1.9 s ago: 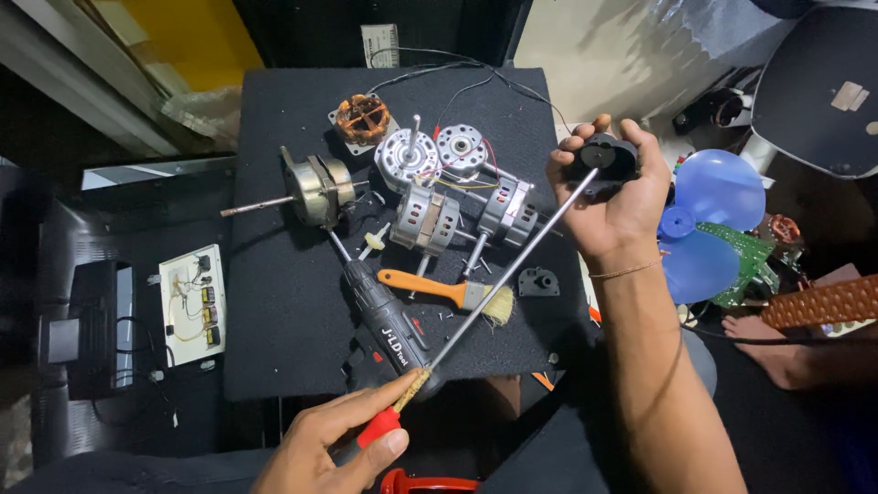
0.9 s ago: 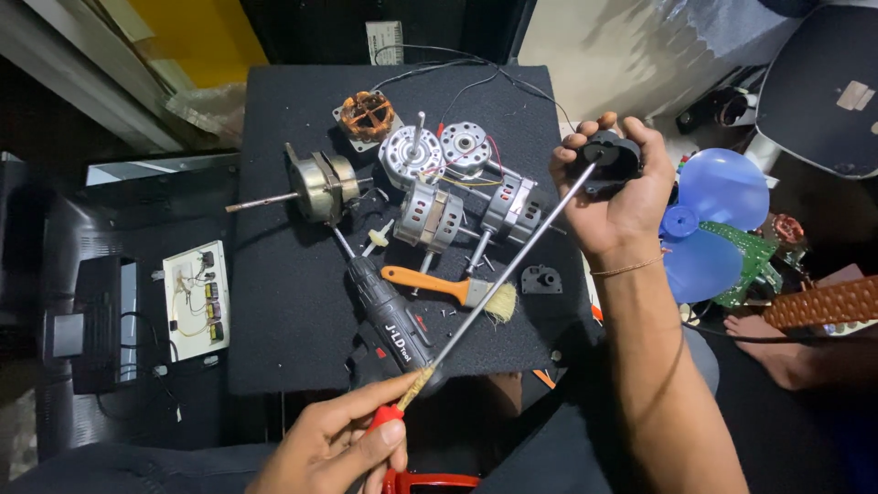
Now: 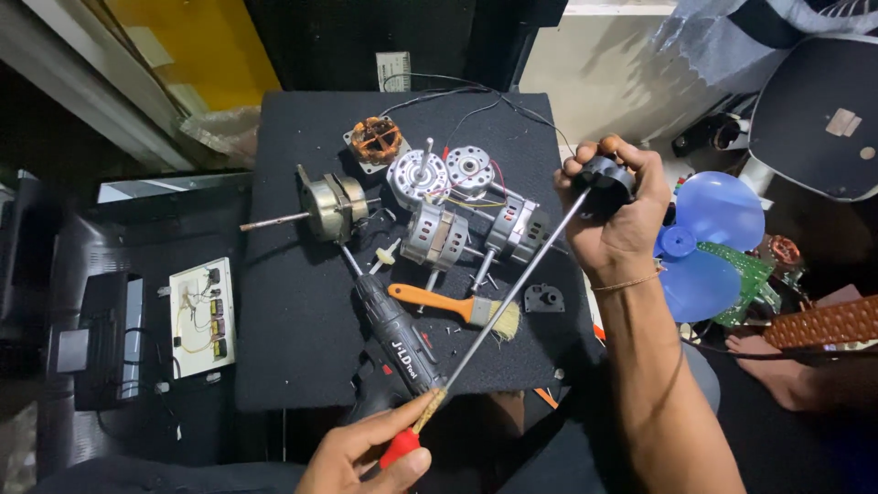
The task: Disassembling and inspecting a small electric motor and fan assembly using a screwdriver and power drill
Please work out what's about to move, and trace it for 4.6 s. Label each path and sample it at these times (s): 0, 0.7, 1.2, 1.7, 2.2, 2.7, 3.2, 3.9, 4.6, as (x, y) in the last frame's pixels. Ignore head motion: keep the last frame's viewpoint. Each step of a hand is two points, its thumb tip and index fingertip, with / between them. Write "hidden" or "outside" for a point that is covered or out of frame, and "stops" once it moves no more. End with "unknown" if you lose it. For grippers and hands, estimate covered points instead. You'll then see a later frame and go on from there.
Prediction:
long screwdriver with red and black handle: (468, 357) (481, 359) (473, 353) (460, 346) (470, 344) (471, 340) (472, 342) (472, 348) (467, 340)
black plastic gearbox housing: (605, 182) (613, 182) (606, 182) (607, 185) (616, 184) (631, 183) (618, 184) stops
left hand: (426, 449)/(433, 394) (410, 431)/(460, 442) (416, 441)/(452, 440) (414, 429)/(414, 387) (394, 441)/(417, 383) (366, 448)/(410, 388) (389, 440)/(417, 390) (398, 431)/(427, 408) (370, 438)/(412, 391)
right hand: (620, 148)/(607, 151) (625, 148)/(619, 142) (618, 151)/(617, 150) (615, 153)/(610, 151) (627, 151)/(628, 151) (636, 150)/(641, 140) (625, 156)/(631, 145) (624, 163)/(633, 149) (629, 163)/(638, 149)

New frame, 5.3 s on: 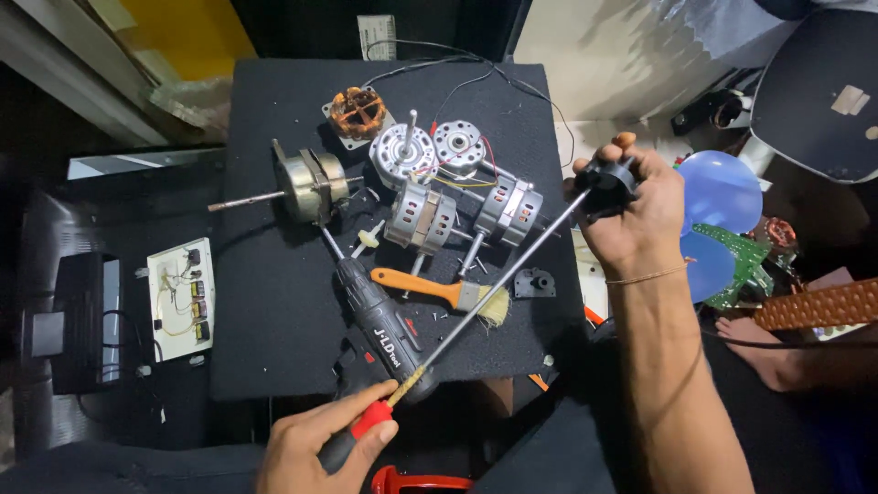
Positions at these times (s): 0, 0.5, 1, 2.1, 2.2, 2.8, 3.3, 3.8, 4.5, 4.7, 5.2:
long screwdriver with red and black handle: (449, 340) (437, 341) (433, 339) (428, 334) (437, 340) (430, 328) (419, 300) (457, 290) (459, 310) (453, 307) (469, 311)
black plastic gearbox housing: (608, 185) (594, 175) (586, 176) (601, 165) (599, 172) (606, 167) (619, 146) (640, 140) (643, 126) (631, 115) (639, 131)
left hand: (389, 423)/(394, 386) (356, 430)/(398, 396) (362, 425)/(386, 385) (333, 414)/(385, 386) (352, 413)/(399, 394) (378, 403)/(379, 353) (358, 361)/(356, 332) (400, 367)/(396, 333) (383, 382)/(436, 403) (383, 386)/(437, 404) (390, 390)/(452, 359)
right hand: (617, 155)/(624, 140) (611, 148)/(618, 136) (599, 144)/(603, 131) (610, 137)/(624, 123) (611, 140)/(621, 126) (627, 130)/(629, 120) (650, 106)/(628, 89) (681, 105)/(656, 74) (705, 90)/(660, 76) (692, 87)/(646, 80) (663, 95)/(653, 96)

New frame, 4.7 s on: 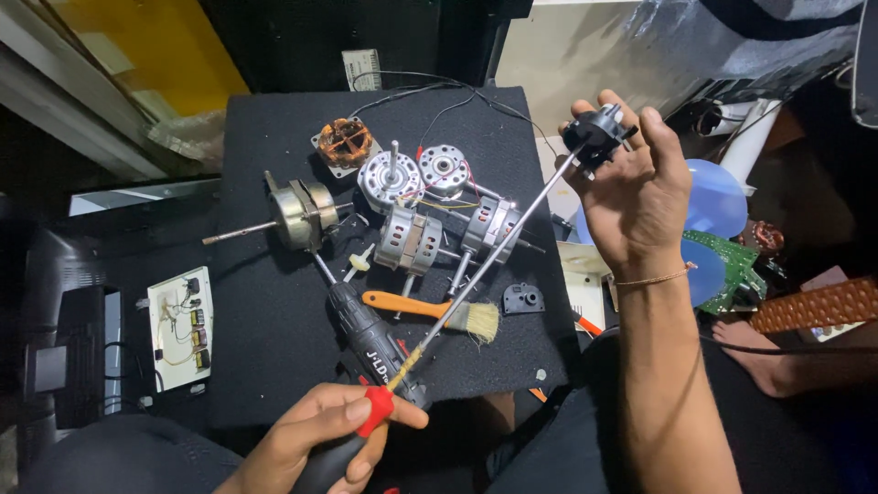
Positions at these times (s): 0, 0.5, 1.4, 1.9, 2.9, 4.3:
long screwdriver with red and black handle: (438, 327) (452, 330) (463, 329) (457, 335) (470, 341) (242, 268)
black plastic gearbox housing: (595, 137) (607, 151) (590, 153) (583, 164) (599, 171) (536, 169)
left hand: (370, 407)/(425, 422) (376, 411)/(439, 377) (393, 400)/(463, 386) (394, 410)/(460, 397) (402, 421)/(464, 427) (270, 316)/(293, 308)
right hand: (647, 111)/(609, 105) (625, 117)/(617, 118) (611, 115)/(588, 119) (600, 126)/(583, 138) (603, 135)/(598, 144) (557, 137)/(540, 143)

